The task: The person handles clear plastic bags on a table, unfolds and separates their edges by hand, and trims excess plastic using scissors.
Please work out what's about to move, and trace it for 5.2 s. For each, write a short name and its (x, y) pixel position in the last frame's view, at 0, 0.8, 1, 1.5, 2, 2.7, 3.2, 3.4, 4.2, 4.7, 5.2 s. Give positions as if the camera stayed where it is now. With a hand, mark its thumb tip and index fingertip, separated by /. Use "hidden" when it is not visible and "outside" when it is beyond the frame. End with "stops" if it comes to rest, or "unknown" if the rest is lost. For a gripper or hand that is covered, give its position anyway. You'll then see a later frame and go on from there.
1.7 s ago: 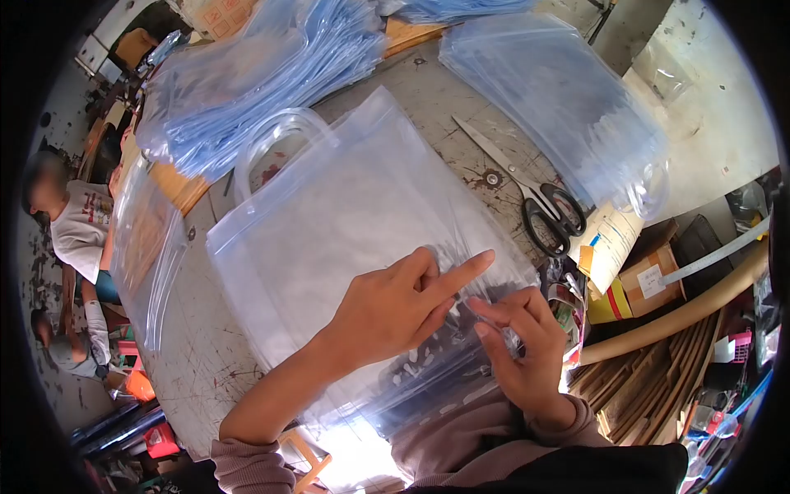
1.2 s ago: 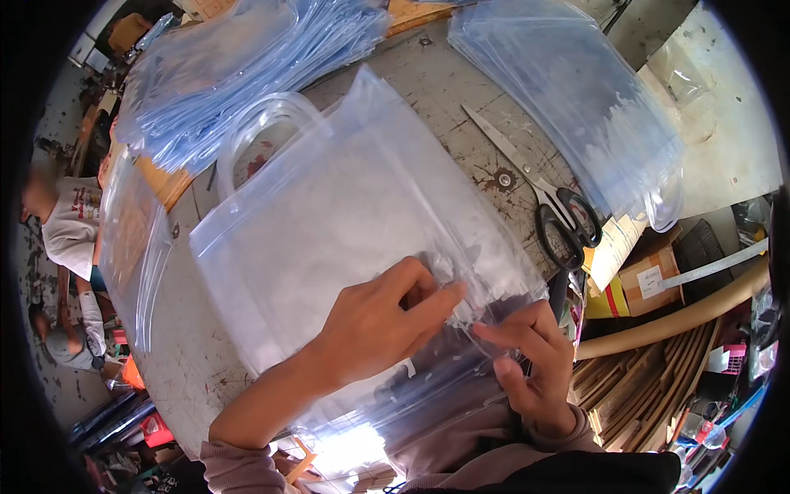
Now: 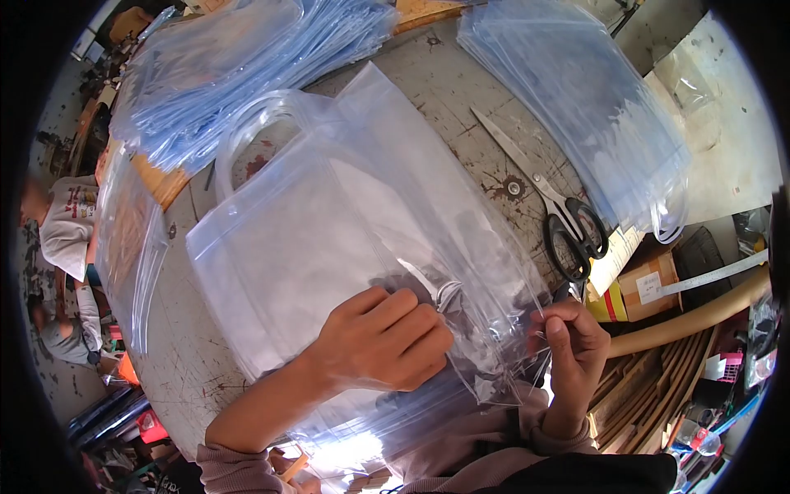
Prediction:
clear plastic bag with handles: (360, 247) (357, 257) (351, 263) (668, 155) (298, 313) (315, 295) (307, 291) (305, 294) (308, 294) (326, 297) (359, 175)
left hand: (429, 331)/(428, 332) (450, 346)/(503, 299) (444, 326)/(486, 272) (134, 192)/(145, 124) (106, 221)/(145, 152) (409, 328)/(418, 345) (429, 349)/(413, 367) (431, 349)/(412, 368) (428, 341)/(426, 346) (370, 291)/(419, 252) (88, 127)/(100, 110)
right hand: (549, 320)/(535, 318) (511, 367)/(531, 305) (492, 396)/(517, 320) unknown

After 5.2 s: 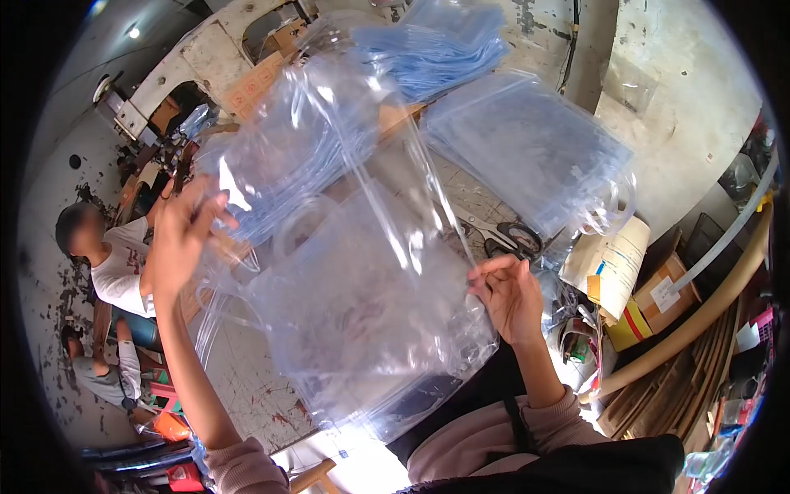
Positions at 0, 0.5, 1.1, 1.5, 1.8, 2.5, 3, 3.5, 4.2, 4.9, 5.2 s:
clear plastic bag with handles: (358, 235) (422, 93) (524, 152) stops
left hand: (225, 200)/(225, 194) (300, 51)/(310, 47) (492, 178)/(484, 169) (440, 321)/(450, 285) (436, 320)/(445, 282) (449, 357)/(475, 327) (445, 346)/(463, 332) (444, 345)/(473, 330) (449, 347)/(473, 333) (454, 346)/(481, 338) (451, 348)/(470, 336)
right hand: (526, 263)/(486, 270) (508, 271)/(481, 281) (506, 277)/(481, 285) (504, 275)/(494, 271) (490, 311)/(493, 284) (495, 314)/(469, 326) (477, 315)/(474, 324) (498, 294)/(496, 311) (509, 280)/(494, 308) (482, 319)/(483, 322) (478, 316)/(473, 331)

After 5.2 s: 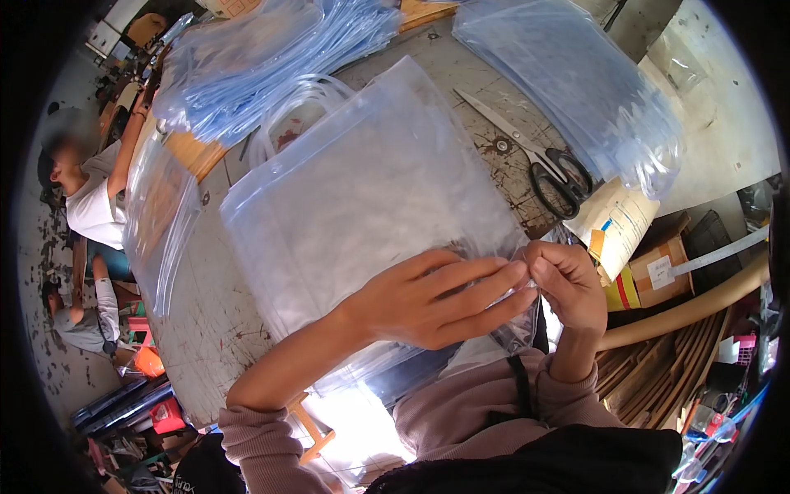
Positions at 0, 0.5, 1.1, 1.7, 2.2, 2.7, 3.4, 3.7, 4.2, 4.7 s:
clear plastic bag with handles: (373, 220) (365, 223) (360, 224) (360, 228) (361, 231) (359, 234) (357, 230) (356, 229) (358, 237) (391, 234)
left hand: (489, 300)/(521, 289) (459, 305)/(498, 288) (464, 321)/(467, 283) (448, 318)/(471, 224) (467, 326)/(467, 224) (482, 336)/(467, 227) (427, 310)/(417, 315) (429, 312)/(426, 318) (419, 301)/(459, 276) (322, 356)/(351, 331)
right hand: (532, 262)/(516, 280) (520, 269)/(504, 291) (505, 296)/(505, 301) (506, 308)/(501, 313) (511, 300)/(499, 309) (506, 316)/(497, 311) (442, 337)/(439, 328) (443, 339)/(439, 336) (507, 307)/(518, 296) (431, 413)/(434, 379)

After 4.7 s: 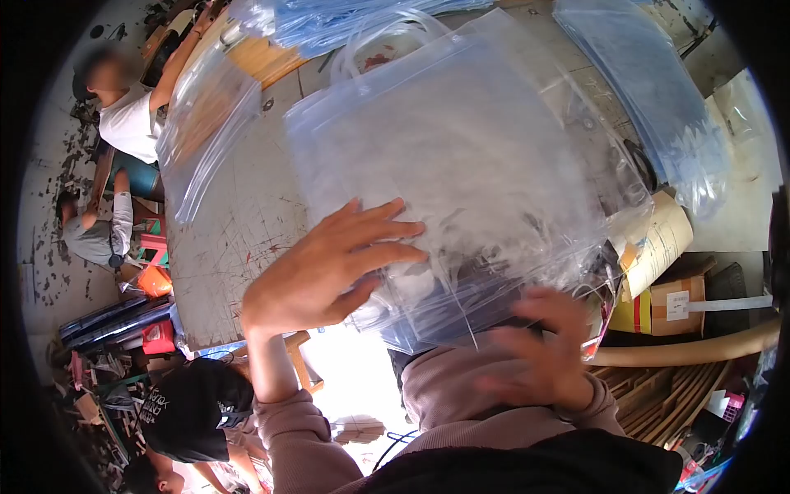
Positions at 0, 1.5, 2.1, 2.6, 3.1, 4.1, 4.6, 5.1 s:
clear plastic bag with handles: (463, 179) (492, 151) (493, 149) (367, 182) (302, 215) (402, 208) stops
left hand: (373, 283)/(420, 258) (531, 284)/(525, 239) (532, 290)/(514, 236) (502, 415)/(458, 358) (487, 332)/(451, 270) (534, 292)/(515, 240) unknown
right hand: (491, 362)/(508, 321) (540, 259)/(524, 274) (544, 252)/(530, 274) (370, 406)/(328, 359) (471, 331)/(481, 271) (540, 281)/(558, 259) (548, 264)/(552, 261) (562, 257)/(547, 266)

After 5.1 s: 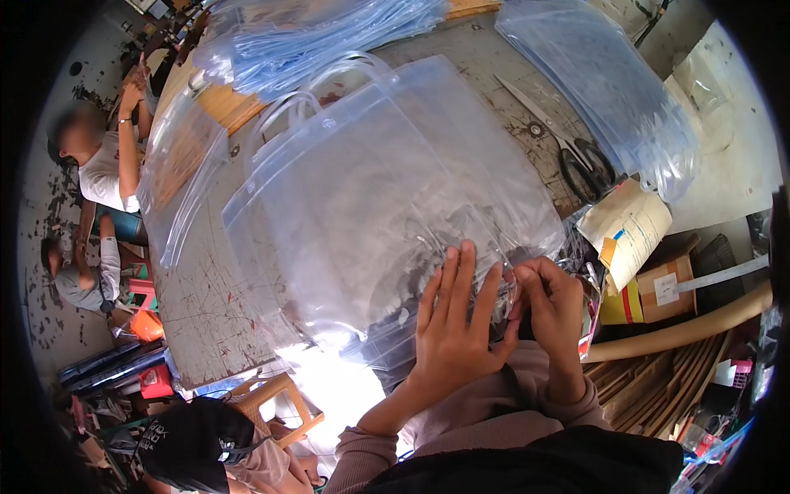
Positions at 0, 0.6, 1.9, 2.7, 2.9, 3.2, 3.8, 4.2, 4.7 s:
black-handled scissors: (563, 141) (563, 141) (533, 308) (531, 317) (530, 316) (527, 313) (527, 312) (527, 314) (577, 169)
left hand: (502, 318)/(492, 268) (501, 320)/(497, 283) (499, 317)/(477, 323) (498, 327)/(505, 294) (496, 329)/(504, 293) (495, 331)/(504, 294) (494, 332)/(504, 295) (488, 335)/(496, 301) (485, 321)/(488, 319)
right hand: (520, 266)/(508, 277) (594, 203)/(596, 193) (533, 338)/(553, 312) (522, 361)/(525, 335) (522, 362)/(526, 334) (520, 365)/(526, 334) (520, 369)/(529, 334) (522, 368)/(529, 330) (588, 204)/(596, 169)

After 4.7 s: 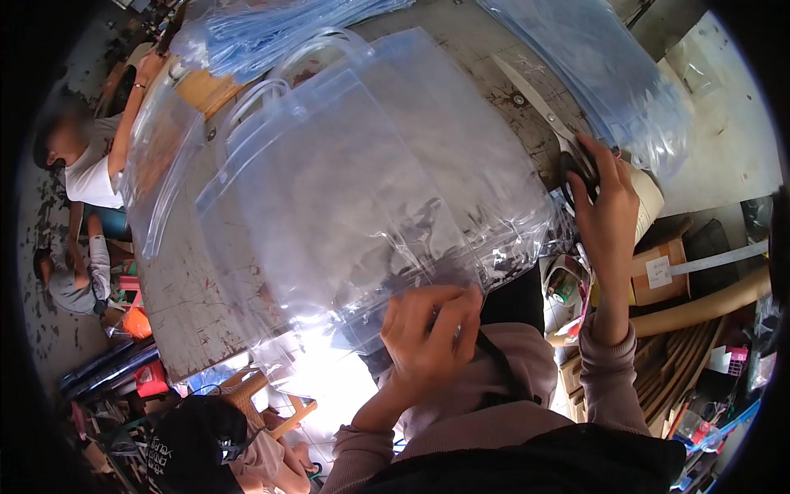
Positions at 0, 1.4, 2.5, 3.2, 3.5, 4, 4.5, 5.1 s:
clear plastic bag with handles: (331, 222) (336, 236) (317, 244) (359, 250) (560, 47) (598, 59) stops
black-handled scissors: (564, 138) (551, 125) stops
stack of clear plastic bags: (389, 182) (389, 182) (389, 182) (389, 182) (389, 182) (389, 182) (391, 173) (410, 148)
left hand: (468, 299)/(471, 297) (467, 336)/(469, 331) (449, 346)/(453, 338) (498, 389)/(505, 383) (499, 363)/(502, 349) (424, 313)/(450, 266) (404, 289)/(388, 287) (366, 269)/(365, 268)
right hand: (577, 176)/(584, 139) (502, 333)/(494, 314) (519, 204)/(538, 197) (412, 190)/(383, 160) (665, 48)/(662, 40) (556, 43)/(527, 34) (520, 299)/(534, 217) (514, 223)/(564, 165)

